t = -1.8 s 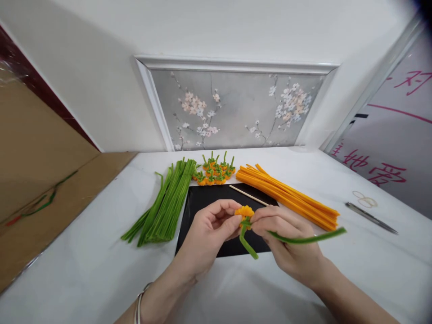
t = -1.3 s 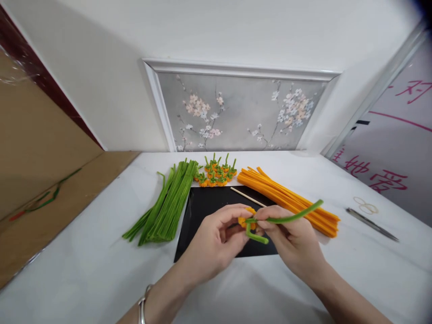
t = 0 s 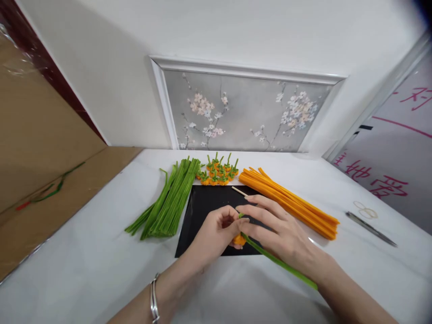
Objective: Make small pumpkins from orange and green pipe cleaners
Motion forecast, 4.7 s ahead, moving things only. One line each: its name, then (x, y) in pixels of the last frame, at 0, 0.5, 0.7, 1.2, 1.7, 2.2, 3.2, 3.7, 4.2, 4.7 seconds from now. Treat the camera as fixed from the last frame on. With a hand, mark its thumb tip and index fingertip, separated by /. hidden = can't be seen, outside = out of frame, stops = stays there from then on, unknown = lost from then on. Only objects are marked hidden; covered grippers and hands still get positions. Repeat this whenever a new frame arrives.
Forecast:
orange pipe cleaner pumpkin with green stem: (240, 238) (240, 238) (240, 237) (244, 218) (237, 221) (238, 231) (243, 224) (246, 225) (240, 217) (249, 224)
left hand: (254, 218)/(241, 227) (248, 230)/(246, 227) (248, 230)/(245, 227) (248, 224)/(251, 219) (246, 217)/(241, 214) (248, 221)/(245, 221) (256, 230)/(254, 221) (256, 232)/(253, 220) (245, 213)/(246, 209) (241, 233)/(255, 202)
right hand: (252, 231)/(240, 230) (253, 235)/(246, 239) (252, 234)/(245, 237) (257, 220)/(249, 225) (260, 211)/(253, 217) (261, 233)/(251, 233) (258, 226)/(254, 236) (262, 222)/(258, 230) (257, 221)/(248, 221) (252, 218)/(248, 216)

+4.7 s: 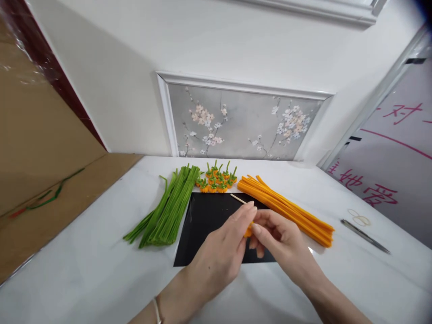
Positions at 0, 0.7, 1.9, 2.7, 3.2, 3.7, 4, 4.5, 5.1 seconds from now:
orange pipe cleaner pumpkin with green stem: (249, 230) (249, 220) (251, 229) (249, 224) (249, 227) stops
left hand: (242, 239)/(255, 209) (249, 222)/(248, 218) (252, 224)/(250, 228) (248, 224)/(251, 220) (248, 228)/(253, 224) (247, 230)/(256, 228) (248, 229)/(256, 229) (251, 227)/(256, 224) (249, 230)/(258, 222)
right hand: (252, 224)/(248, 223) (254, 227)/(255, 224) (254, 230)/(254, 231) (255, 226)/(252, 223) (255, 229)/(252, 226) (253, 229)/(250, 229) (258, 227)/(256, 230) (255, 226)/(256, 224) (257, 222)/(256, 218)

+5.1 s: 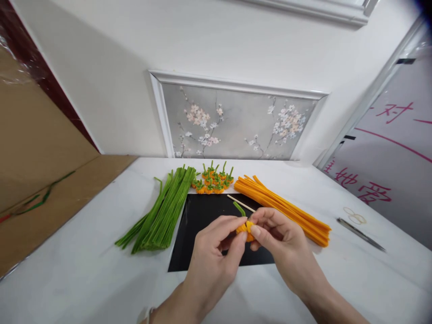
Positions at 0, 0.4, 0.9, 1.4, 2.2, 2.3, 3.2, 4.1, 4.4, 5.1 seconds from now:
left hand: (245, 234)/(254, 224) (244, 228)/(249, 220) (246, 231)/(251, 221) (245, 232)/(258, 227) (248, 226)/(244, 224) (247, 224)/(246, 223) (248, 239)/(256, 226) (240, 233)/(250, 226) (238, 233)/(250, 232) (239, 235)/(249, 227)
right hand: (252, 225)/(252, 221) (248, 230)/(245, 225) (254, 232)/(250, 231) (253, 232)/(250, 233) (249, 228)/(248, 231) (251, 226)/(250, 229) (253, 222)/(253, 232) (261, 234)/(255, 239) (258, 237)/(250, 240) (259, 234)/(256, 236)

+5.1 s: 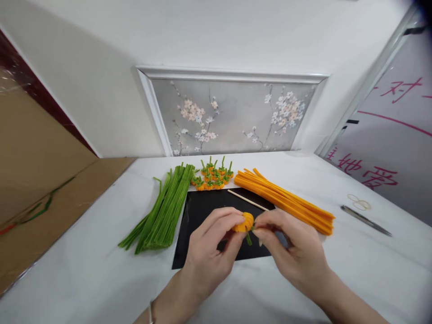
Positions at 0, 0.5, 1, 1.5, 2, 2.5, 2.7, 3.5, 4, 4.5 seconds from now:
orange pipe cleaner pumpkin with green stem: (245, 222) (249, 231) (246, 227) (247, 221) (247, 224) (247, 225) (245, 229) (231, 216) (241, 220) (233, 216)
left hand: (238, 231)/(247, 222) (240, 237)/(252, 232) (237, 237)/(243, 216) (240, 221)/(242, 210) (242, 220)/(242, 222) (238, 214)/(240, 214) (242, 218)/(241, 219) (226, 206)/(228, 206) (242, 219)/(241, 215) (234, 218)/(227, 202)
right hand: (259, 229)/(255, 230) (258, 230)/(250, 230) (261, 223)/(256, 212) (256, 222)/(250, 217) (247, 226)/(246, 220) (248, 229)/(249, 219) (245, 233)/(246, 224) (263, 203)/(257, 202) (241, 213)/(243, 221) (264, 203)/(259, 185)

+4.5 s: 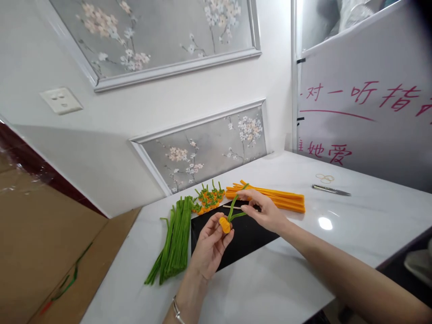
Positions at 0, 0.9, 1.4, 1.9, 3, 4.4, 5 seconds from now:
orange pipe cleaner pumpkin with green stem: (225, 224) (242, 229) (239, 230) (239, 231) (234, 225) (234, 228) (231, 225)
left hand: (226, 224)/(221, 216) (243, 227)/(241, 219) (239, 225)/(240, 224) (236, 224)/(239, 220) (236, 230)/(233, 217) (236, 229)/(231, 217) (232, 225)/(235, 218)
right hand: (244, 206)/(237, 195) (243, 217)/(238, 222) (242, 223)/(241, 228) (243, 223)/(243, 227) (242, 224)/(233, 215) (243, 226)/(231, 226) (244, 220)/(236, 219)

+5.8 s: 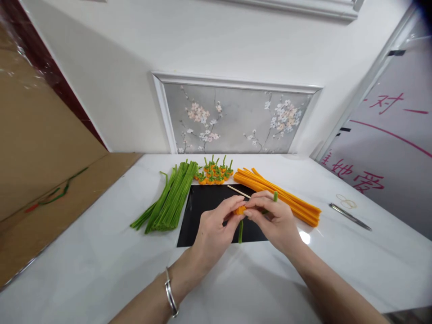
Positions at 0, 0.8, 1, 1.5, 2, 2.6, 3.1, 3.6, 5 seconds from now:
left hand: (241, 214)/(245, 199) (243, 209)/(243, 195) (232, 208)/(235, 195) (228, 207)/(239, 199) (231, 210)/(245, 199) (240, 204)/(240, 194) (248, 214)/(246, 208) (239, 212)/(240, 208) (244, 217)/(248, 212)
right hand: (247, 209)/(244, 208) (258, 201)/(257, 193) (256, 202)/(253, 196) (250, 203)/(246, 183) (248, 211)/(242, 208) (252, 204)/(248, 197) (254, 204)/(249, 206) (246, 214)/(243, 217) (242, 217)/(244, 222)

